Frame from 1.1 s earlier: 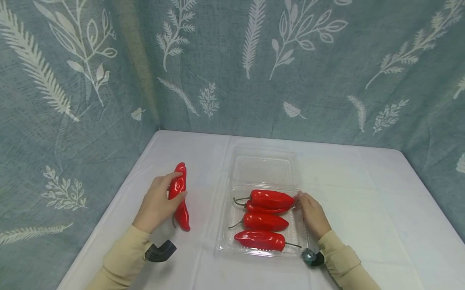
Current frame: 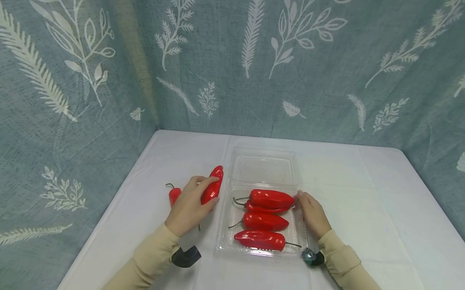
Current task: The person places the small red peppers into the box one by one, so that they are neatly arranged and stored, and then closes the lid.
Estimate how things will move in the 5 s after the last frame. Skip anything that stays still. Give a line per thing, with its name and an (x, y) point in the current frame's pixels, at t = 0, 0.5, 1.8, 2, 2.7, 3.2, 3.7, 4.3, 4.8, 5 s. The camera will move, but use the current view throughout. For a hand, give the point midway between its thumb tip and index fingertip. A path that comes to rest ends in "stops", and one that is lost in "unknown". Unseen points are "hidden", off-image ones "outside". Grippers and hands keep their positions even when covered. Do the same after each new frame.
red pepper with green stem: (211, 187) (228, 189) (264, 205) (267, 209) (271, 212) (271, 214) (272, 214) (272, 213) (273, 213) (268, 212)
left hand: (210, 189) (226, 192) (256, 205) (258, 208) (260, 212) (261, 215) (262, 217) (261, 216) (261, 217) (258, 215)

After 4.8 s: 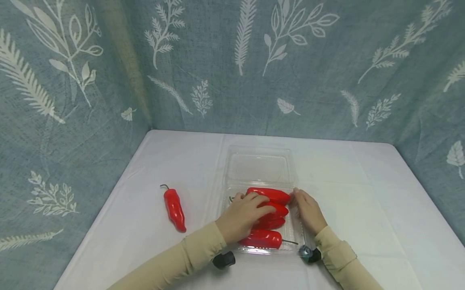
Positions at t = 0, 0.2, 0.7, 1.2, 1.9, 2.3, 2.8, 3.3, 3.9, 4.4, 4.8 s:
red pepper with green stem: (174, 209) (174, 209) (174, 209) (174, 209) (176, 209) (176, 209) (177, 208) (177, 209) (171, 209) (166, 205) (167, 202)
left hand: (257, 216) (254, 214) (217, 195) (179, 189) (171, 196) (173, 198) (174, 198) (174, 198) (168, 196) (164, 192) (166, 189)

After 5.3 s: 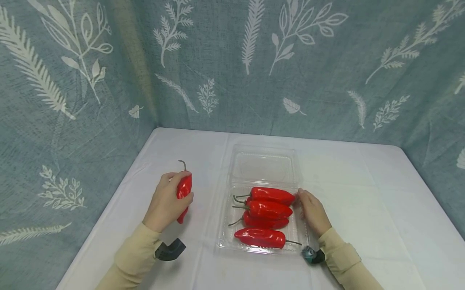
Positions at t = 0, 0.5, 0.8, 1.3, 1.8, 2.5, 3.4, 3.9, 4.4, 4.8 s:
red pepper with green stem: (184, 194) (200, 192) (209, 194) (228, 197) (248, 208) (263, 218) (267, 228) stops
left hand: (183, 183) (200, 184) (209, 186) (228, 195) (247, 208) (262, 220) (267, 234) (268, 234) (265, 235) (259, 226)

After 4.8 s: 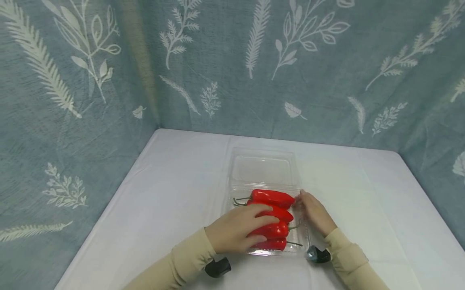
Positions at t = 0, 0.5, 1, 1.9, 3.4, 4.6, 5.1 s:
clear plastic box with hinged lid: (263, 172) (263, 172) (263, 172) (263, 171) (266, 162) (272, 161) (273, 177)
left hand: (261, 227) (220, 173) (215, 163) (223, 164) (223, 158) (218, 162) (213, 178)
right hand: (286, 194) (300, 187) (293, 172) (286, 168) (290, 159) (304, 167) (309, 182)

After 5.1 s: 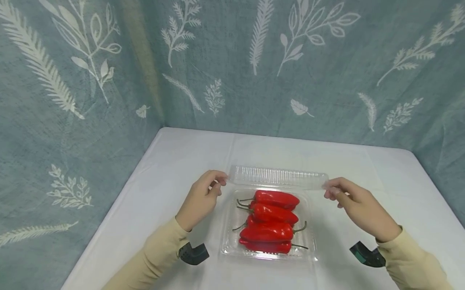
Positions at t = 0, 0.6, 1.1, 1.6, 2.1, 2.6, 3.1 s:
clear plastic box with hinged lid: (276, 180) (270, 212) (269, 219) stops
left hand: (215, 181) (216, 207) (218, 215) (219, 215) (216, 219) (216, 235) (217, 236)
right hand: (314, 187) (306, 218) (303, 227) (304, 232) (308, 235) (302, 247) (304, 250)

